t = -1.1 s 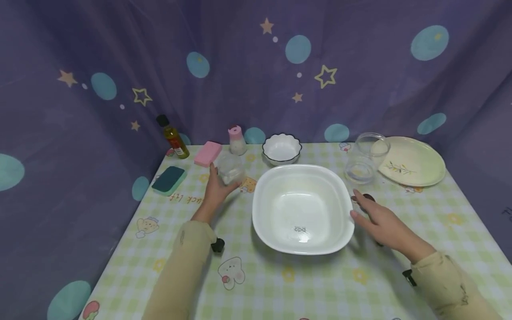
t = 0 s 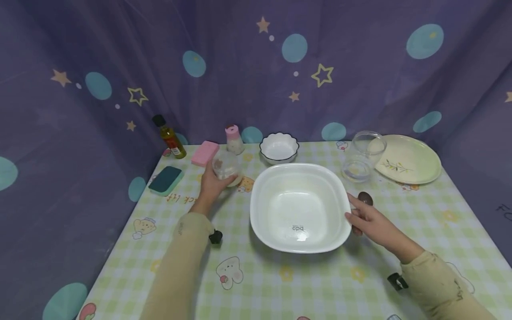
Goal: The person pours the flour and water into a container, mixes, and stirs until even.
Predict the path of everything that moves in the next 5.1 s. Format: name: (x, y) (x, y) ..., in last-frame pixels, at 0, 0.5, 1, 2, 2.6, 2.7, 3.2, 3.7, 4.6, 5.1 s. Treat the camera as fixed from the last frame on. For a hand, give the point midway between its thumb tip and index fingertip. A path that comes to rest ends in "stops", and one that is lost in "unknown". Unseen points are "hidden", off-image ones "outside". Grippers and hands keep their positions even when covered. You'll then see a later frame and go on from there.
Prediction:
small clear cup of flour: (227, 168) (231, 163) (252, 164) (279, 176) (285, 181) (285, 181) (287, 183) (288, 184) (289, 185) (292, 188)
left hand: (220, 165) (226, 163) (244, 165) (275, 174) (278, 176) (277, 177) (279, 181) (283, 189) (285, 192) (286, 186)

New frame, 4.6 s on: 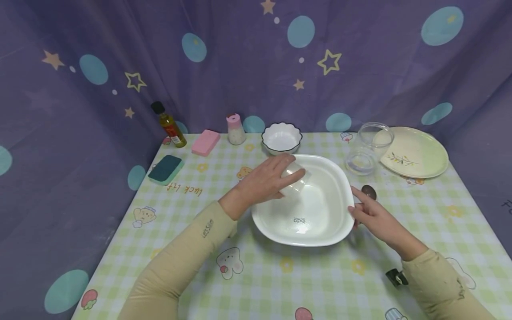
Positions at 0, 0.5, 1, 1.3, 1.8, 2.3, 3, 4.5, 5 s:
small clear cup of flour: (292, 178) (294, 182) (296, 185) (297, 186) (296, 187) (287, 180) (275, 154) (228, 163) (228, 162)
left hand: (288, 185) (288, 179) (288, 178) (290, 180) (290, 180) (284, 178) (270, 156) (223, 159) (222, 161)

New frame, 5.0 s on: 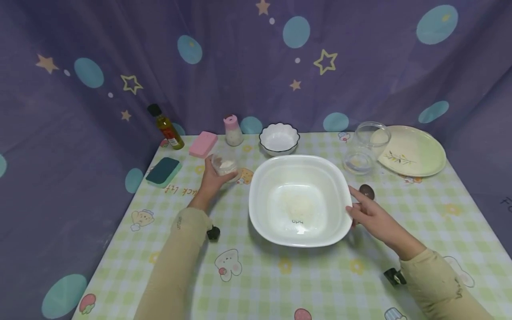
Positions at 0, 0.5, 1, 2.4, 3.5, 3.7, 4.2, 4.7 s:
left hand: (219, 163) (210, 161) (242, 189) (255, 211) unknown
right hand: (338, 195) (339, 195) (339, 194) (371, 145) (361, 145) (361, 145) (365, 143) (359, 145)

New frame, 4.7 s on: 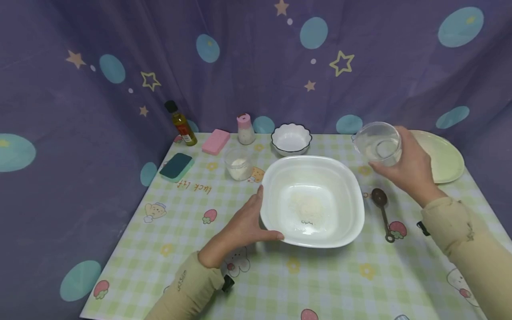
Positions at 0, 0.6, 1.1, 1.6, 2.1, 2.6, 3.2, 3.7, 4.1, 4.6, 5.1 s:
large clear measuring cup: (378, 146) (359, 159) (349, 165) (346, 167) (344, 168) (343, 166) (341, 165) stops
right hand: (374, 147) (361, 158) (353, 163) (346, 167) (344, 167) (342, 166) (339, 164) stops

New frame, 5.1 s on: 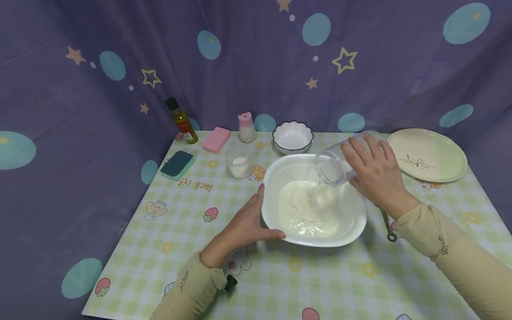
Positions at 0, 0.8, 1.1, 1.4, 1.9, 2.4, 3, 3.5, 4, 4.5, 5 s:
large clear measuring cup: (343, 161) (350, 151) (368, 139) (383, 140) (382, 153) stops
brown long-handled spoon: (386, 223) (386, 223) (386, 223) (386, 223) (386, 223) (386, 223) (386, 223) (386, 223) (383, 213) (378, 212) (385, 205)
right hand: (343, 159) (350, 151) (364, 140) (378, 137) (377, 147) (378, 150) (389, 171) (386, 211) (385, 230) (384, 234) (386, 226)

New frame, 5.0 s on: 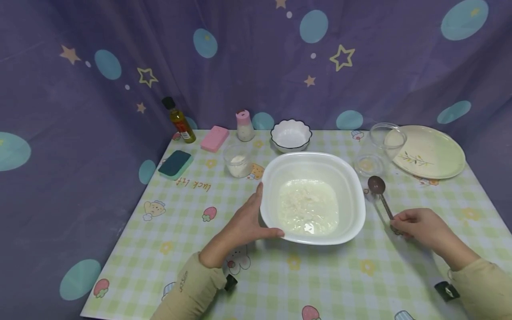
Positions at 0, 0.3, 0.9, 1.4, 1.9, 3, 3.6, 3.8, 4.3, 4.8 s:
brown long-handled spoon: (384, 203) (388, 189) (373, 163) (338, 173) (327, 183) (309, 200) (320, 185) (327, 187) (333, 199) (328, 205)
right hand: (385, 223) (389, 212) (381, 182) (352, 175) (335, 179) (316, 194) (327, 181) (335, 182) (342, 194) (335, 199)

